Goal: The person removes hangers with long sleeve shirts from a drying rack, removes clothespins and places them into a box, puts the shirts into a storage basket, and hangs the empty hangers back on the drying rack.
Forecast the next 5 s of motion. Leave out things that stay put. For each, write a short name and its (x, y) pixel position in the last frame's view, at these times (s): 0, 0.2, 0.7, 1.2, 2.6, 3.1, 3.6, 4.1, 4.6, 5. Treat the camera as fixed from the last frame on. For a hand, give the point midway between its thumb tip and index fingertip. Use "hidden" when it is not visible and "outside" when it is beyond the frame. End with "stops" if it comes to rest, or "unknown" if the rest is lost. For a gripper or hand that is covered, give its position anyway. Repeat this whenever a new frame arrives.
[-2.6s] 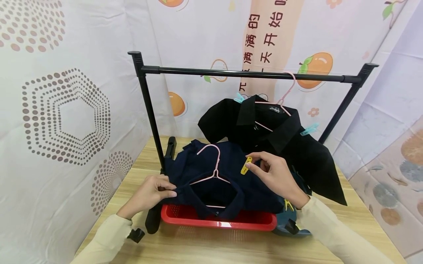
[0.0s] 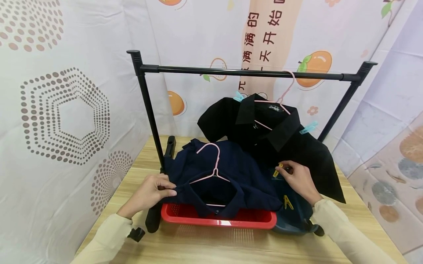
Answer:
yellow clothespin: (278, 171) (279, 173) (282, 182) (283, 189) (280, 192) stops
pink wire hanger: (215, 177) (215, 177) (215, 177) (215, 177) (215, 177) (215, 177) (212, 172) (202, 173) (198, 171) (192, 169)
left hand: (174, 194) (174, 194) (174, 194) (175, 194) (174, 193) (174, 193) (175, 188) (186, 178) (189, 174) (181, 173)
right hand: (279, 167) (280, 170) (280, 180) (281, 187) (271, 187) (266, 206) (265, 197) (259, 193) (253, 192) (257, 184)

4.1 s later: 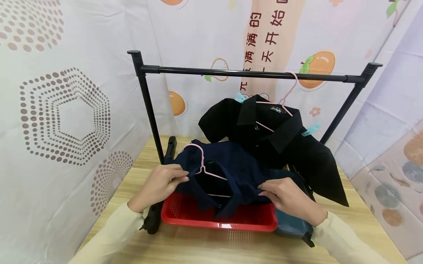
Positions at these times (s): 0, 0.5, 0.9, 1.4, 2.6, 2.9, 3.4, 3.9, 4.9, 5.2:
navy blue shirt: (223, 174) (223, 173) (222, 173) (223, 171) (220, 170) stops
pink wire hanger: (203, 175) (199, 173) (192, 171) (188, 169) (190, 174) (189, 174) (186, 169) (184, 164) (183, 164) (190, 168)
left hand: (187, 180) (190, 176) (181, 175) (171, 175) (180, 178) (180, 178) (176, 178) (175, 175) (176, 173) (182, 175)
right hand: (260, 195) (254, 195) (258, 186) (266, 178) (260, 170) (260, 173) (259, 173) (261, 171) (259, 169) (256, 172)

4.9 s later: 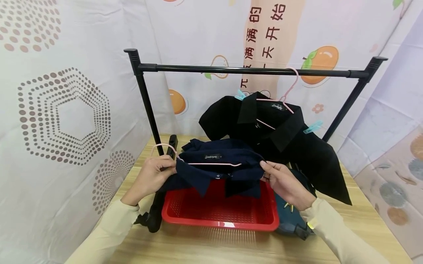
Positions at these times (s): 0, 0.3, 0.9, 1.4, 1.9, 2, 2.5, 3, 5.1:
pink wire hanger: (183, 163) (190, 167) (191, 168) (193, 172) (189, 170) (188, 169) (187, 169) (190, 166) (198, 164)
left hand: (175, 173) (181, 174) (182, 177) (184, 180) (179, 175) (179, 175) (177, 174) (180, 170) (189, 169)
right hand: (259, 168) (257, 170) (258, 166) (258, 165) (256, 177) (256, 177) (264, 167) (254, 177) unknown

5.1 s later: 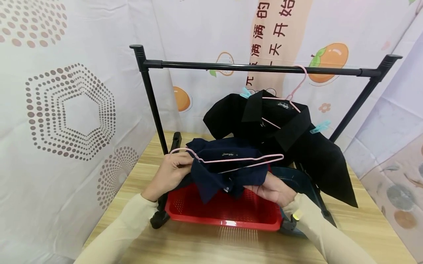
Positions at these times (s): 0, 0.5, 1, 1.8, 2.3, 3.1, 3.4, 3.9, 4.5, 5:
navy blue shirt: (225, 166) (222, 167) (220, 168) (220, 170) (217, 174) (215, 174) stops
pink wire hanger: (202, 163) (201, 161) (202, 162) (206, 166) (217, 161) (230, 158) (232, 157) (243, 155) (258, 155) (265, 148)
left hand: (193, 167) (193, 166) (193, 166) (196, 168) (193, 170) (191, 174) (187, 175) (185, 175) (183, 181) (182, 185)

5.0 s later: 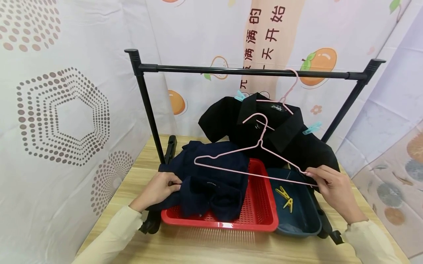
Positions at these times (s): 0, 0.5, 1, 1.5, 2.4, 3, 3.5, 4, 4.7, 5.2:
pink wire hanger: (260, 149) (260, 147) (261, 142) (262, 127) (252, 96) (241, 106) stops
left hand: (178, 188) (171, 192) (166, 195) (166, 197) (166, 197) (166, 198) (166, 198) (161, 195) (156, 190) (159, 188)
right hand: (310, 175) (310, 173) (311, 172) (313, 162) (300, 134) (290, 140) (284, 144) (281, 167) (262, 178) (249, 175)

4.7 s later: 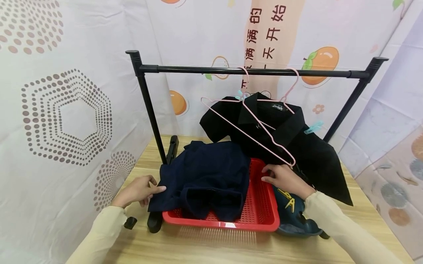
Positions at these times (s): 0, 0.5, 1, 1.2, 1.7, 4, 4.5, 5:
navy blue shirt: (206, 179) (207, 179) (209, 177) (209, 176) (217, 182) (213, 177) (214, 176) (218, 180)
left hand: (158, 190) (160, 188) (170, 169) (171, 158) (193, 185) (171, 186) stops
right hand: (263, 178) (250, 175) (245, 173) (245, 168) (246, 171) (241, 155) (236, 155) (257, 209)

